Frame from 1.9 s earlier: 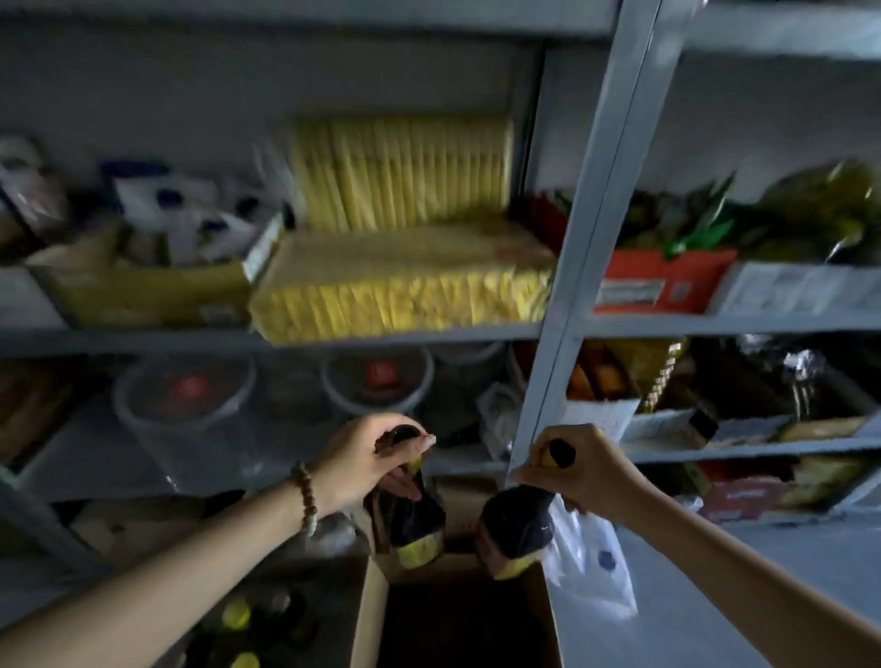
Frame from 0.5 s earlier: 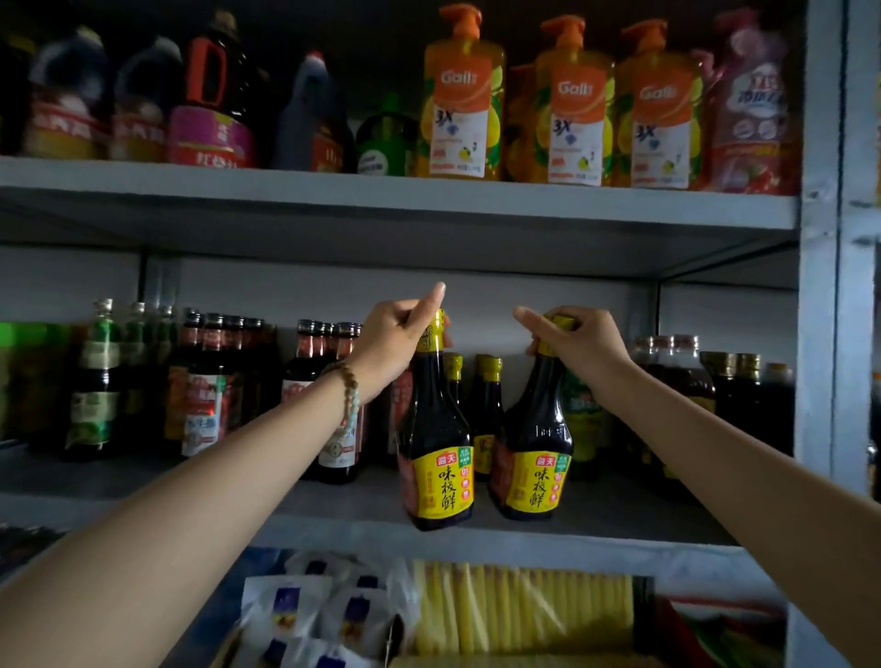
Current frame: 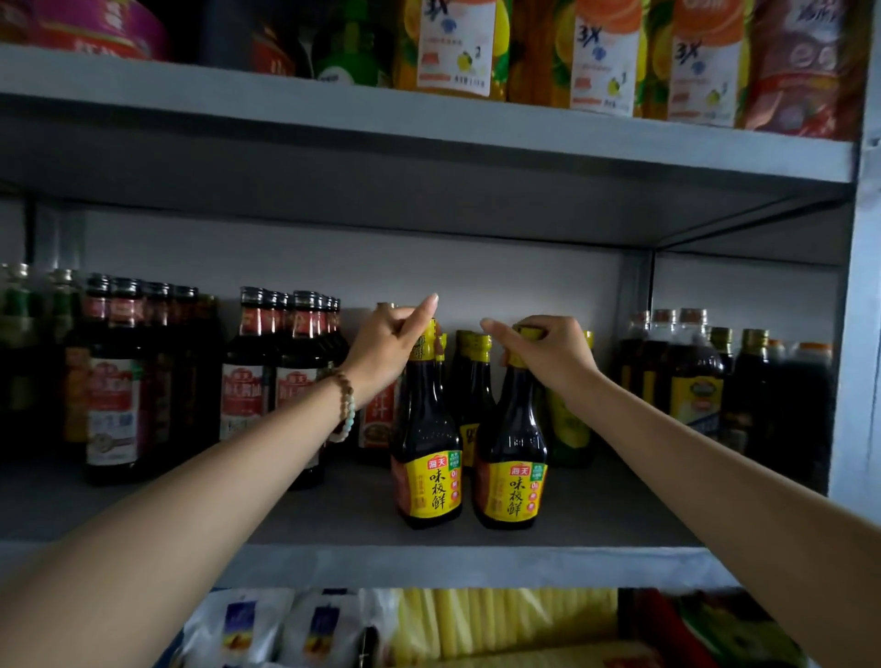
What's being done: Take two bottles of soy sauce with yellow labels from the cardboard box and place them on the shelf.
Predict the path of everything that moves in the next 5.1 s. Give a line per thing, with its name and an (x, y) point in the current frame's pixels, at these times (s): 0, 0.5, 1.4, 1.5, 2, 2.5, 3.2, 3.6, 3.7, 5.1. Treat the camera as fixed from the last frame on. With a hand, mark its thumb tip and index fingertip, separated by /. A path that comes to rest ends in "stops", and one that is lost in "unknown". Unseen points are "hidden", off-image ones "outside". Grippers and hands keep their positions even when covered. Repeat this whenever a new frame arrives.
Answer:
soy sauce bottle with yellow label: (427, 441) (435, 450) (434, 433) (433, 431) (434, 425) (433, 425) (430, 424) (430, 423) (429, 422) hidden
soy sauce bottle with yellow label: (512, 443) (505, 450) (497, 435) (493, 432) (487, 426) (488, 426) (485, 425) (482, 425) (482, 424) hidden
left hand: (437, 299)/(400, 338) (455, 315)/(423, 360) (453, 471)/(421, 406) (452, 466)/(423, 399) (453, 457)/(419, 396) (452, 453)/(423, 398) (450, 451)/(420, 398) (450, 453)/(418, 398) (448, 454)/(417, 400) outside
right hand: (483, 317)/(502, 351) (474, 333)/(483, 349) (492, 468)/(497, 426) (488, 462)/(496, 423) (481, 455)/(493, 416) (481, 454)/(488, 416) (479, 452)/(489, 410) (475, 453)/(487, 413) (474, 455)/(489, 413) outside

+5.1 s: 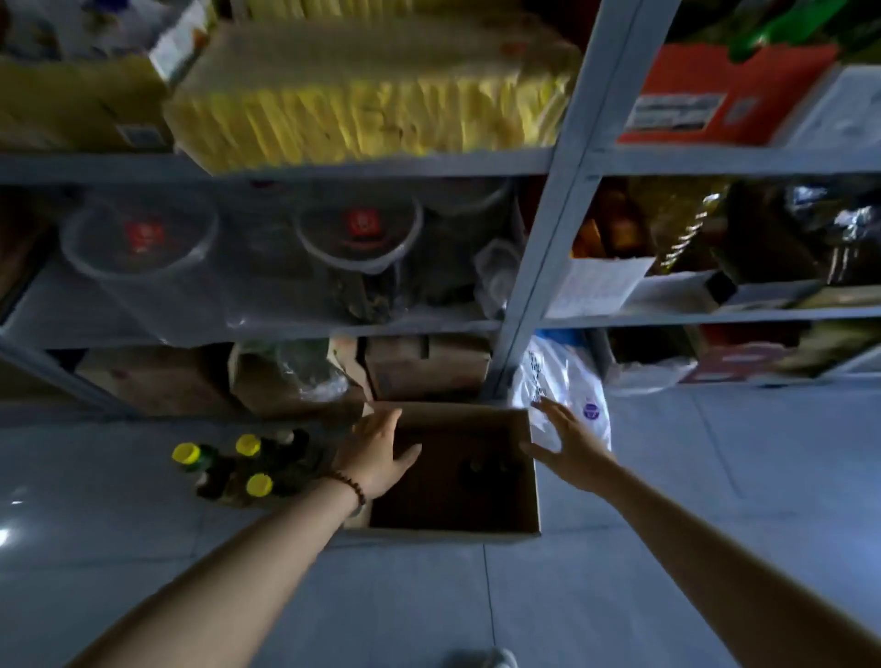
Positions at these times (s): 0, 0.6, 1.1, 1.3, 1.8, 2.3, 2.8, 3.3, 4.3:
soy sauce bottle with yellow label marked 8: hidden hidden (471, 470) (460, 468) (402, 396) hidden hidden hidden hidden
soy sauce bottle with yellow label marked 8: hidden hidden (505, 473) (504, 477) (486, 394) hidden hidden hidden outside
left hand: (421, 440)/(400, 405) (477, 469)/(461, 450) (478, 472)/(477, 463) (468, 461)/(464, 456) (404, 349)/(402, 341) unknown
right hand: (522, 445)/(533, 402) (502, 473)/(517, 460) (497, 468)/(504, 462) (498, 467)/(503, 463) (494, 357)/(498, 365) unknown

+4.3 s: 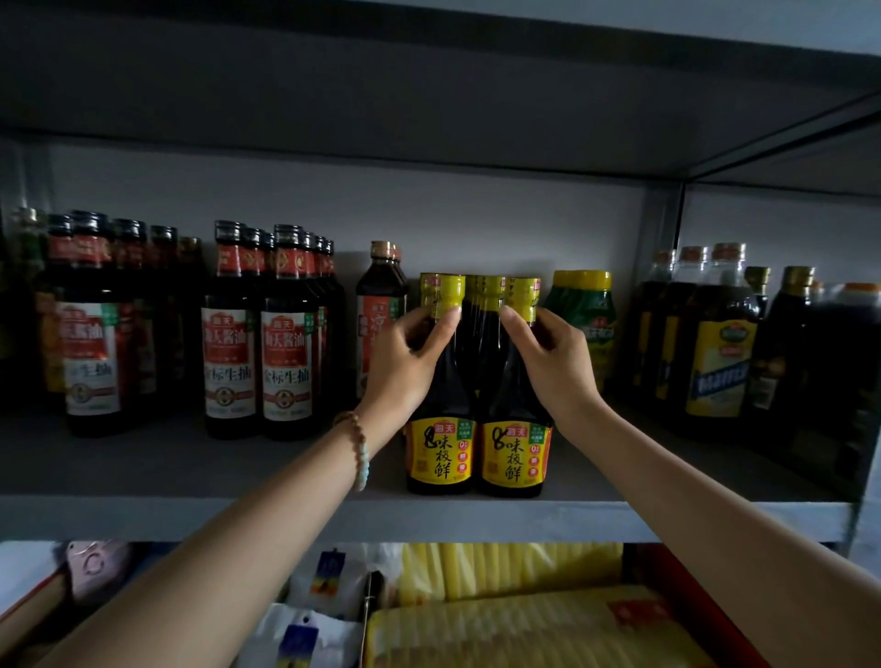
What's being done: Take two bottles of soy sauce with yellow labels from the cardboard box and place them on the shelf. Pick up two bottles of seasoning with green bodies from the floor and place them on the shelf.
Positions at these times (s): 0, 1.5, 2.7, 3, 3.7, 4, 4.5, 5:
left hand: (460, 309)/(465, 315) (453, 423)/(407, 358) (449, 426)/(415, 380) (341, 487)/(298, 410) outside unknown
right hand: (502, 308)/(517, 345) (514, 418)/(521, 370) (509, 417)/(526, 377) (562, 492)/(583, 415) outside outside outside outside

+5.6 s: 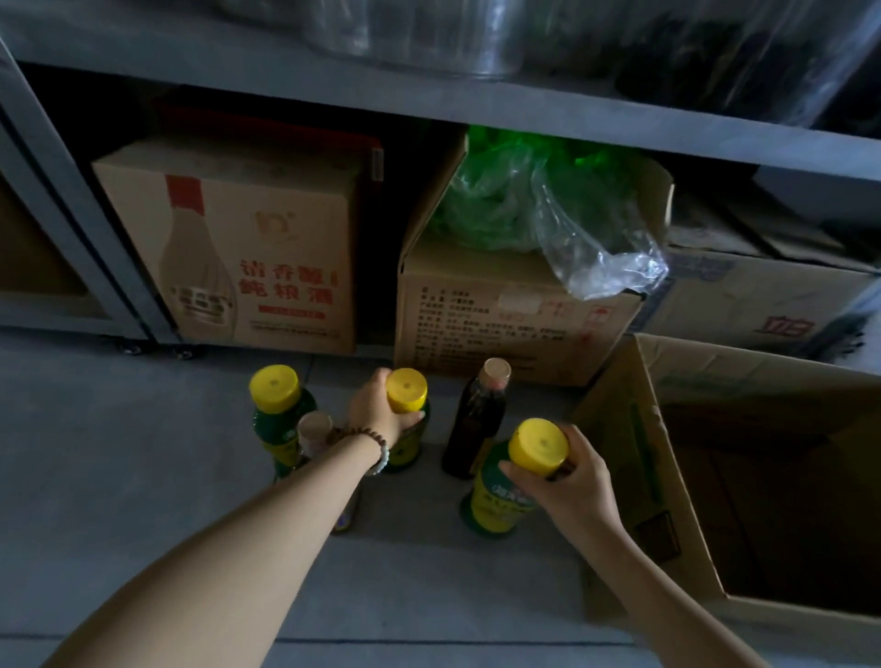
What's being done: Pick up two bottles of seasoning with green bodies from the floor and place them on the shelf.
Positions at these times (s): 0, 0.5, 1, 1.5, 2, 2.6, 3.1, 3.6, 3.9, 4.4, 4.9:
green seasoning bottle with yellow cap: (405, 420) (517, 200) hidden hidden hidden hidden hidden hidden hidden hidden hidden
green seasoning bottle with yellow cap: (512, 482) outside hidden hidden hidden hidden hidden hidden hidden hidden hidden
left hand: (425, 413)/(395, 377) (685, 15)/(552, 53) unknown
right hand: (499, 472)/(533, 436) outside unknown

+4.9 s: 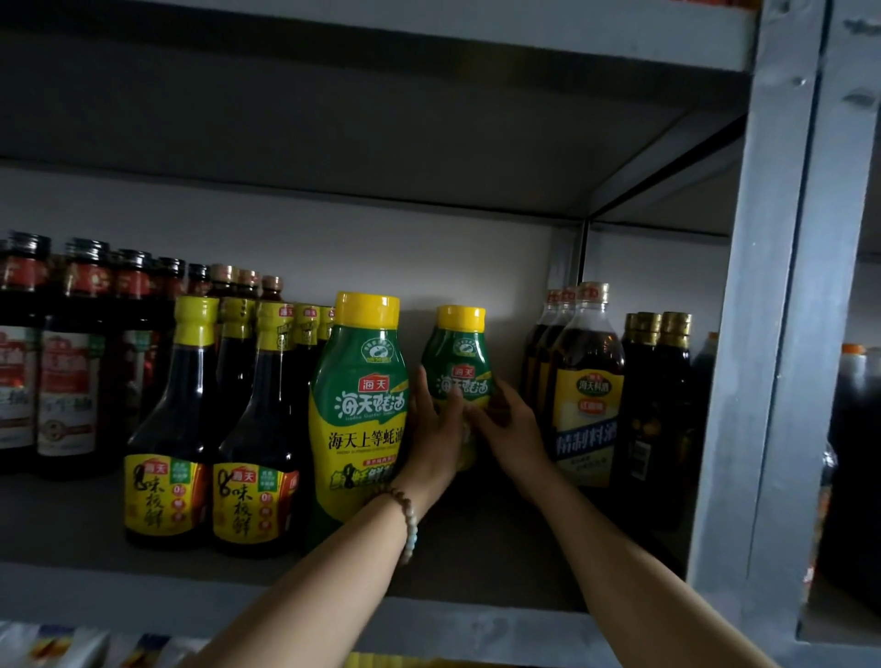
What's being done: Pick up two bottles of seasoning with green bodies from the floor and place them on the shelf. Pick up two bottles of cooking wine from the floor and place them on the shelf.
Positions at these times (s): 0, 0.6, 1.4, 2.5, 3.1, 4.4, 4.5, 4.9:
green seasoning bottle with yellow cap: (358, 420) (332, 434) (446, 429) (457, 415) (460, 410) hidden hidden hidden
left hand: (461, 380)/(418, 358) (363, 367)/(341, 308) (448, 409)/(419, 372) (453, 428)/(430, 367) (448, 418)/(417, 352) unknown
right hand: (464, 406)/(473, 379) (410, 401)/(420, 368) (465, 426)/(486, 375) (477, 418)/(489, 373) (482, 403)/(516, 358) unknown

